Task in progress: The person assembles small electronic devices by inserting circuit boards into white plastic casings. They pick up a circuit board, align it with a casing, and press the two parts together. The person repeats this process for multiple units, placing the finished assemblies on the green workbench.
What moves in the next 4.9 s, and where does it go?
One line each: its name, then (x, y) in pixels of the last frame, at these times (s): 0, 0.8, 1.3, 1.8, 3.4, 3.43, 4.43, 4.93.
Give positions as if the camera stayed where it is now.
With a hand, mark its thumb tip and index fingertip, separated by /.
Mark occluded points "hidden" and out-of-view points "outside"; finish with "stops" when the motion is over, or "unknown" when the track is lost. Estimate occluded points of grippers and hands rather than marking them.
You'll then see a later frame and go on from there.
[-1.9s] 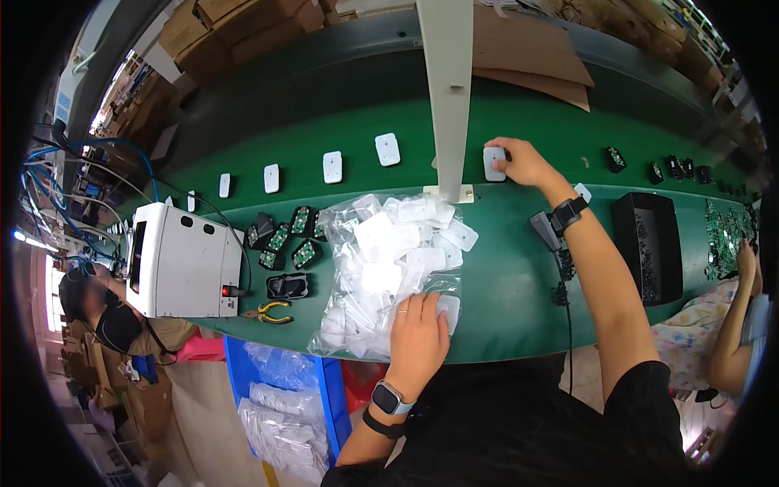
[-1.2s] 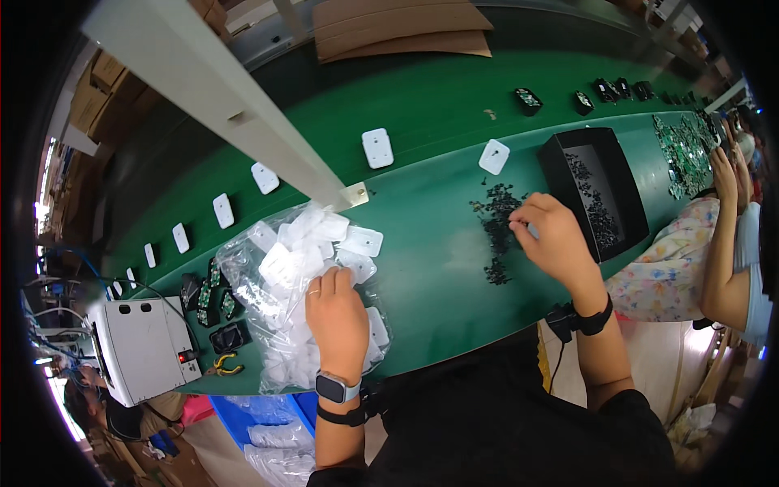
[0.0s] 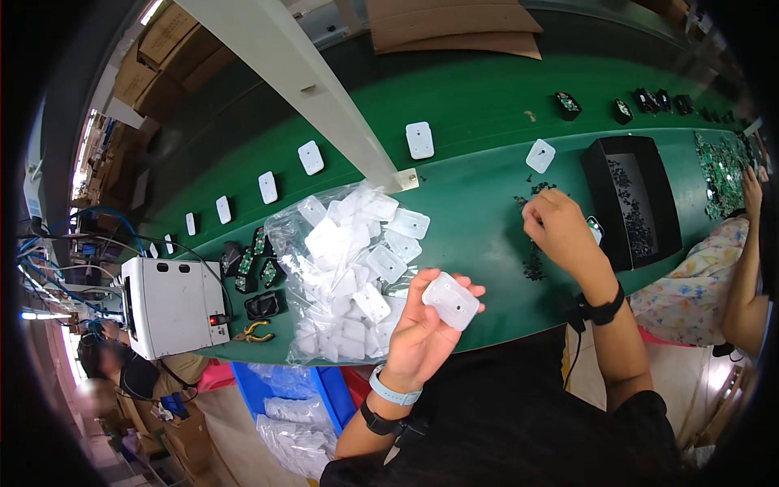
white plastic cover: (450, 301) (465, 325) (455, 312) (430, 313) (471, 296) (471, 296) (471, 310) (470, 319)
black housing with circuit board: (567, 105) (567, 105) (567, 105) (557, 105) (488, 315) (487, 315) (488, 321) (493, 325)
small black plastic button: hidden (477, 323) (456, 317) (437, 312) (473, 295) (473, 295) hidden hidden
left hand: (430, 310)/(434, 264) (481, 356)/(457, 289) (458, 315)/(449, 285) (428, 313)/(422, 299) (447, 308)/(468, 276) (448, 309)/(468, 276) (456, 333)/(478, 310) (467, 346)/(466, 328)
right hand: (532, 222)/(533, 218) (494, 332)/(495, 324) (477, 326)/(480, 305) (557, 123)/(568, 110) (489, 332)/(502, 289) (488, 331)/(502, 287) (485, 340)/(505, 278) (481, 349)/(499, 295)

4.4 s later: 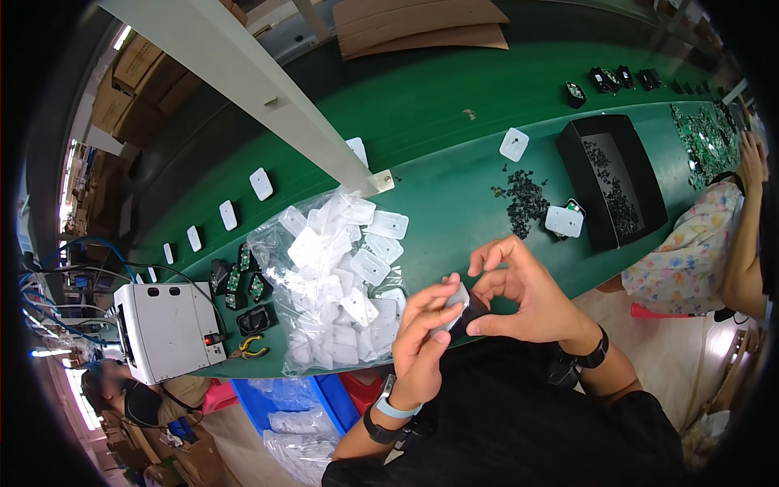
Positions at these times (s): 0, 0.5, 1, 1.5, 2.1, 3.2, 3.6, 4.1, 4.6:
white plastic cover: (455, 304) (454, 313) (447, 316) (465, 287) (456, 300) (483, 285) (473, 288) (475, 297) (480, 308)
black housing with circuit board: (470, 314) (480, 318) (484, 317) (460, 275) (439, 296) (481, 323) (458, 317) (452, 336) (460, 342)
small black plastic button: hidden hidden hidden hidden hidden (485, 279) (483, 285) (480, 295) (488, 303)
left hand: (442, 329)/(462, 304) (455, 341)/(452, 323) (456, 342)/(451, 322) (454, 307)/(445, 289) (444, 317)/(430, 279) (476, 297)/(488, 298) (476, 303)/(479, 296) (479, 312)/(480, 307) (484, 324)/(484, 318)
right hand: (472, 333)/(486, 270) (469, 342)/(481, 287) (469, 338)/(477, 303) (459, 309)/(465, 266) (462, 306)/(457, 267) (494, 296)/(488, 263) (483, 290)/(485, 279) (488, 300)/(491, 290) (493, 306)/(495, 291)

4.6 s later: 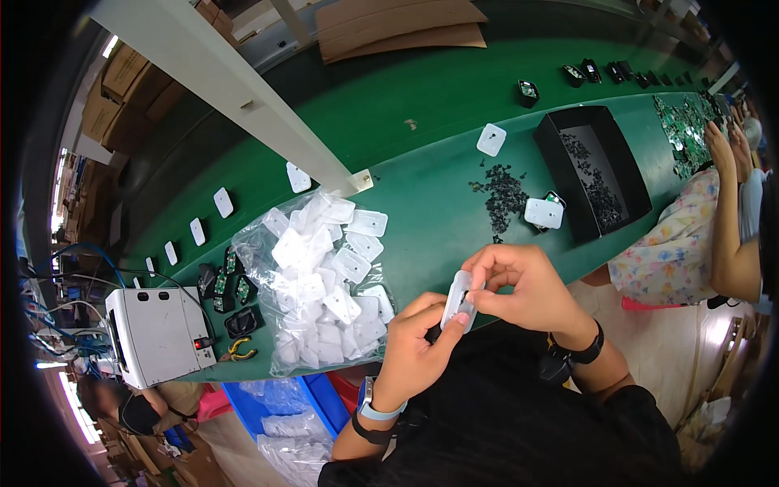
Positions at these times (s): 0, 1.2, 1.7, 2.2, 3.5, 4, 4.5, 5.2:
white plastic cover: (459, 301) (453, 320) (448, 323) (451, 335) (449, 347) (444, 353) (436, 350) (461, 321)
black housing with circuit board: (435, 332) (420, 337) (419, 340) (418, 345) hidden hidden hidden (433, 353)
small black plastic button: (466, 296) (457, 314) (450, 317) hidden hidden hidden hidden (469, 315)
left hand: (464, 317)/(464, 311) (458, 327)/(456, 321) (454, 326)/(454, 319) (457, 341)/(457, 338) (451, 349)/(456, 349) (449, 353)/(457, 348) (444, 353)/(445, 346) (411, 331)/(443, 307)
right hand: (472, 299)/(473, 284) (465, 317)/(458, 299) (464, 317)/(468, 311) (485, 331)/(481, 325) (489, 338)/(489, 329) (479, 349)/(479, 338) (471, 353)/(452, 329) (476, 353)/(442, 281)

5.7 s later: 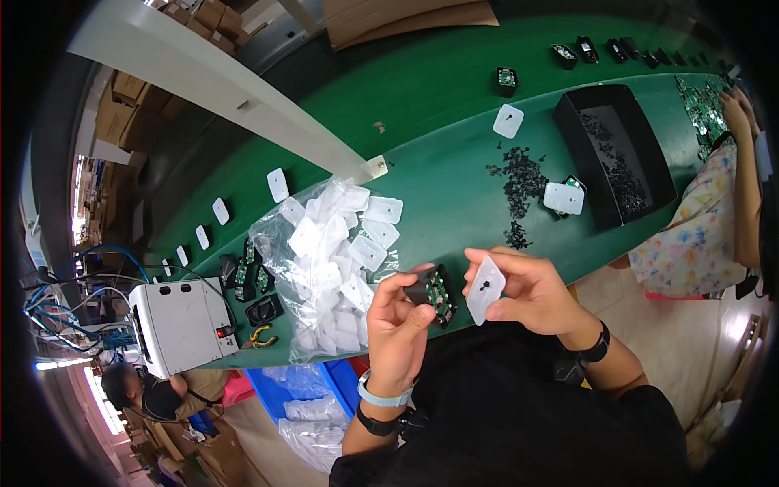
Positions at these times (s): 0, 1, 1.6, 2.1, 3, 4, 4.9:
white plastic cover: (484, 290) (462, 291) (431, 293) (405, 265) hidden (354, 127) (354, 127)
black housing with circuit board: (432, 296) (445, 291) (433, 288) (426, 251) hidden hidden hidden
white plastic cover: (368, 253) (368, 253) (368, 253) (368, 253) (368, 253) (374, 257) (415, 282)
left hand: (431, 311)/(414, 272) (455, 314)/(446, 289) (443, 308)/(429, 285) (441, 263)/(422, 244) (402, 289)/(392, 279) (387, 267)/(365, 242) (441, 310)/(415, 266)
right hand: (484, 316)/(469, 246) (462, 323)/(457, 269) (452, 318)/(452, 289) (438, 273)/(438, 239) (408, 117)/(400, 100) (542, 214)/(544, 209) (507, 147)/(507, 146)

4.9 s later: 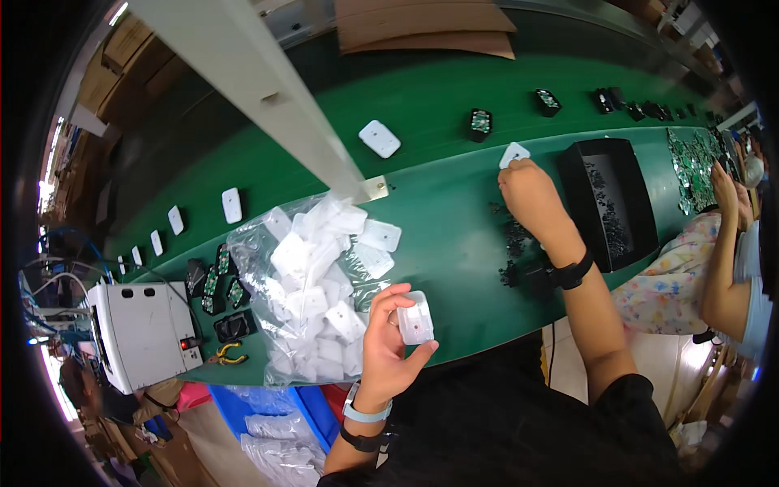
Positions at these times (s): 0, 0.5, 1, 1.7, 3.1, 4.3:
black housing with circuit board: (480, 124) (480, 124) (480, 124) (480, 124) (480, 124) (489, 330)
white plastic cover: (415, 318) (416, 331) (425, 333) (460, 327) (419, 322) (465, 324)
small black plastic button: hidden hidden hidden (467, 326) (421, 318) (468, 316)
left hand: (436, 345)/(415, 300) (449, 348)/(412, 293) (434, 321)/(412, 292) (452, 342)/(439, 310) (416, 322)/(424, 310) (449, 347)/(458, 316)
right hand: (509, 185)/(508, 183) (504, 177)/(512, 176) (469, 314)/(479, 305) (473, 322)/(489, 317) (453, 162)/(471, 145) (487, 336)/(495, 308)

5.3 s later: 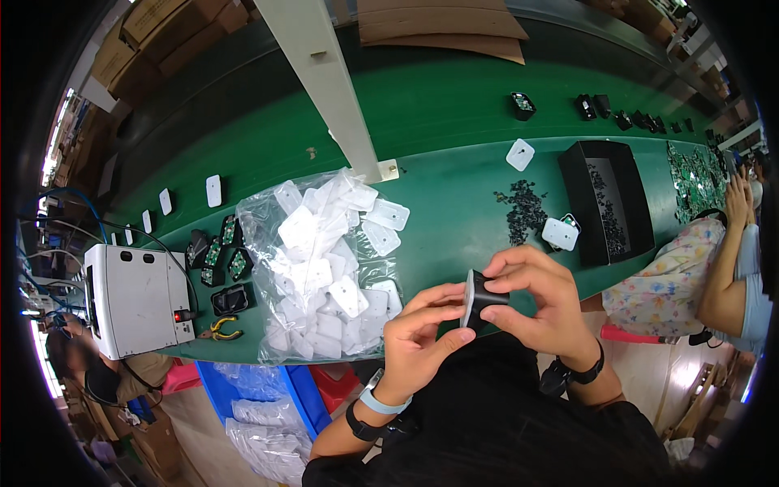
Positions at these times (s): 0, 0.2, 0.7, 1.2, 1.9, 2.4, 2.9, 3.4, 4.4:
black housing with circuit board: (488, 300) (483, 292) (452, 160) hidden hidden hidden hidden hidden hidden
white plastic cover: (469, 300) (463, 297) (440, 159) (425, 126) stops
white plastic cover: (381, 236) (381, 236) (381, 236) (382, 238) (381, 267) (461, 286) (511, 274) (528, 278) (480, 279)
left hand: (470, 337)/(467, 308) (471, 329)/(466, 308) (414, 287)/(405, 270) (388, 247)/(373, 236) (394, 269)/(380, 249) (453, 288)/(451, 265) (497, 292)/(497, 258) (508, 299)/(508, 265) (466, 287)/(473, 280)
right hand: (486, 313)/(493, 287) (484, 307)/(489, 275) (443, 156)/(444, 141) (457, 127)/(459, 109) (524, 283)/(526, 276) (525, 277)/(532, 274) (519, 284)/(531, 276) (528, 283)/(540, 271) (490, 269)/(495, 244)

